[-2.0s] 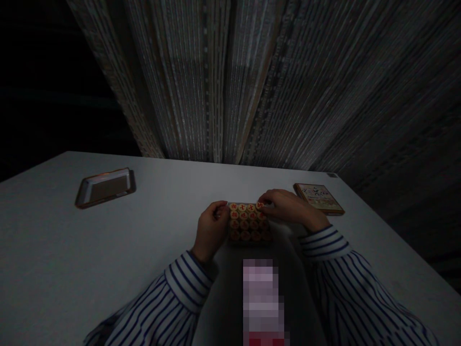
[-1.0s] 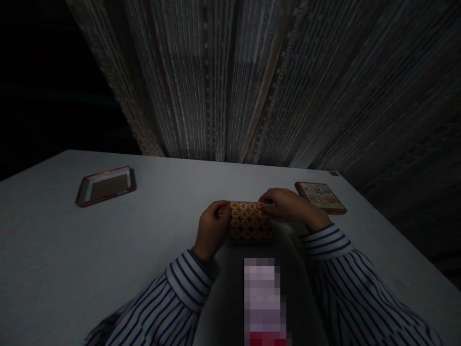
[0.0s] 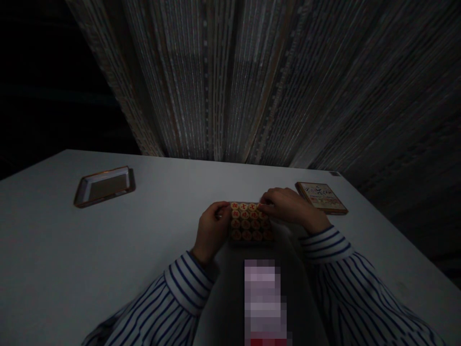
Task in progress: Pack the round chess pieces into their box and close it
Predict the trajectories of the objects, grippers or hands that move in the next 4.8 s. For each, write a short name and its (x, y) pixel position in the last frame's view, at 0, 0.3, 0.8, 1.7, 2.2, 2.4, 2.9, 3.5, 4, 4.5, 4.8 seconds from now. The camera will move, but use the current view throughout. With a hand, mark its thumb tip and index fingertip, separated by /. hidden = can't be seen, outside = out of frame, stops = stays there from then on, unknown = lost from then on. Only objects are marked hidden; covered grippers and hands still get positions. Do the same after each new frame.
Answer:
right hand: (260, 206)/(263, 207) (261, 207)/(261, 207) (265, 207)/(262, 206) (266, 207)/(260, 206) (267, 208)/(262, 207) (269, 212)/(263, 209) (271, 218)/(265, 213) stops

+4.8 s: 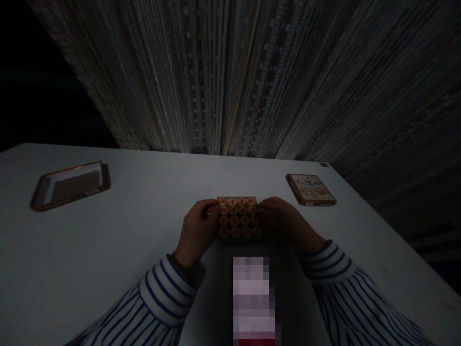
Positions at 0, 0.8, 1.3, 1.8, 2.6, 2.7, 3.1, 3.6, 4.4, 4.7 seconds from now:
right hand: (260, 214)/(254, 210) (261, 222)/(255, 219) (260, 213)/(255, 209) (258, 211)/(253, 209) (259, 211)/(253, 208) (259, 211)/(253, 208) (259, 211)/(254, 208) (260, 211)/(254, 207) (256, 201)/(251, 201) (256, 201)/(251, 201)

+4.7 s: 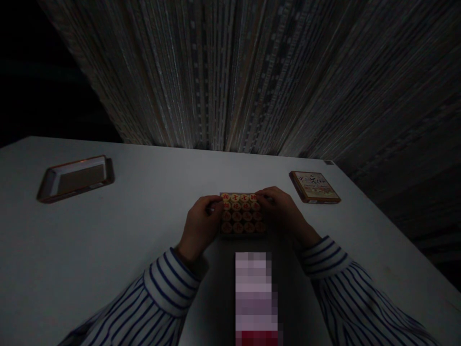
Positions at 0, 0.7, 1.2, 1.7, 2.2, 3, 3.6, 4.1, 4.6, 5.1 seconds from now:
left hand: (221, 203)/(222, 200) (221, 203)/(222, 200) (221, 203)/(221, 200) (221, 203)/(220, 199) (224, 244)/(229, 197) (223, 236)/(230, 195) (213, 203)/(211, 194) (209, 203)/(206, 206) (201, 201)/(203, 204) (172, 200)/(173, 203)
right hand: (258, 198)/(254, 198) (266, 217)/(261, 212) (264, 219)/(259, 215) (265, 217)/(260, 211) (264, 240)/(248, 205) (261, 234)/(250, 202) (265, 209)/(260, 195) (268, 201)/(260, 198) (271, 199)/(265, 203) (267, 177)/(264, 187)

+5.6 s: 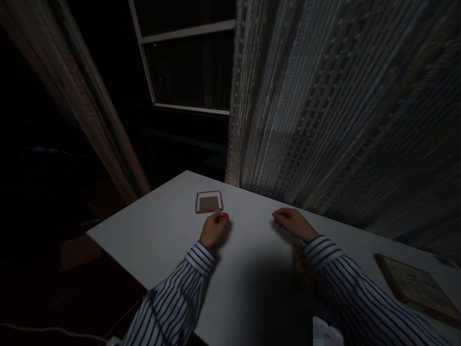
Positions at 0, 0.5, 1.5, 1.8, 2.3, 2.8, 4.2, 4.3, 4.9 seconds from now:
printed chess box lid: (209, 202) (209, 202) (210, 198) (214, 195) (226, 196) (242, 209) (285, 238) (286, 239) (314, 245)
left hand: (227, 218)/(229, 218) (192, 208)/(193, 205) (196, 205)/(195, 202) (201, 204)/(199, 200) (213, 206)/(211, 200) (223, 198)/(229, 202) (272, 215)/(271, 214) (272, 215)/(272, 214) (286, 225)/(284, 224)
right hand: (274, 215)/(271, 219) (229, 206)/(227, 210) (224, 203)/(222, 206) (231, 200)/(227, 202) (242, 202)/(237, 203) (263, 215)/(257, 219) (307, 221)/(299, 222) (309, 225)/(300, 224) (344, 269)/(336, 258)

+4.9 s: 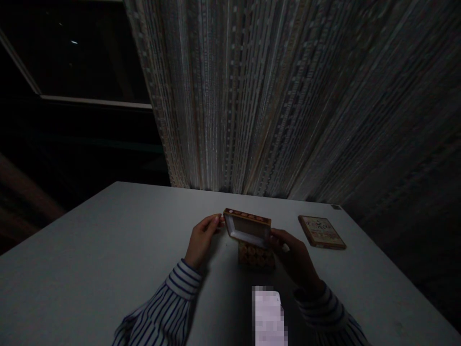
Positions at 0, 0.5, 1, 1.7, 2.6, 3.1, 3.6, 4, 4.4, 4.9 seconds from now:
printed chess box lid: (247, 228) (254, 235) (250, 235) (249, 231) (252, 243) (251, 254) (260, 234) (260, 230) (255, 232) (252, 232)
left hand: (220, 217)/(223, 216) (228, 228)/(233, 223) (226, 228)/(234, 228) (228, 232)/(230, 229) (229, 233)/(230, 233) (229, 234)/(231, 234) (232, 235)/(232, 231) (239, 242)/(236, 234) (238, 241)/(231, 231) (234, 236)/(228, 227)
right hand: (268, 240)/(264, 233) (276, 253)/(269, 240) (271, 255)/(264, 240) (272, 253)/(269, 236) (278, 243)/(274, 240) (269, 249)/(265, 244) (279, 241)/(277, 238) (274, 243)/(278, 235) (266, 250)/(277, 232) (268, 251)/(275, 232)

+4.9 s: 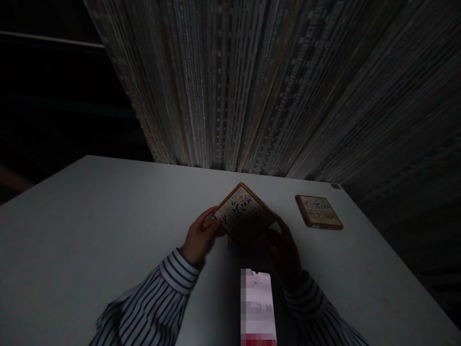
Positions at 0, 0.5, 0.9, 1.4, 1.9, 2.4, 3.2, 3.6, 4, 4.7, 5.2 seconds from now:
printed chess box lid: (244, 214) (243, 223) (251, 213) (249, 212) (247, 211) (250, 221) (250, 227) stops
left hand: (223, 220)/(218, 207) (221, 218)/(215, 206) (227, 227)/(219, 206) (233, 238)/(230, 213) (228, 231)/(226, 210) (230, 243)/(234, 223) (231, 249)/(234, 228) stops
right hand: (261, 235)/(270, 214) (268, 228)/(265, 221) (275, 224)/(272, 218) (270, 226)/(270, 218) (266, 235)/(266, 217) (271, 248)/(270, 229) (267, 252)/(265, 234) (266, 251)/(263, 235) stops

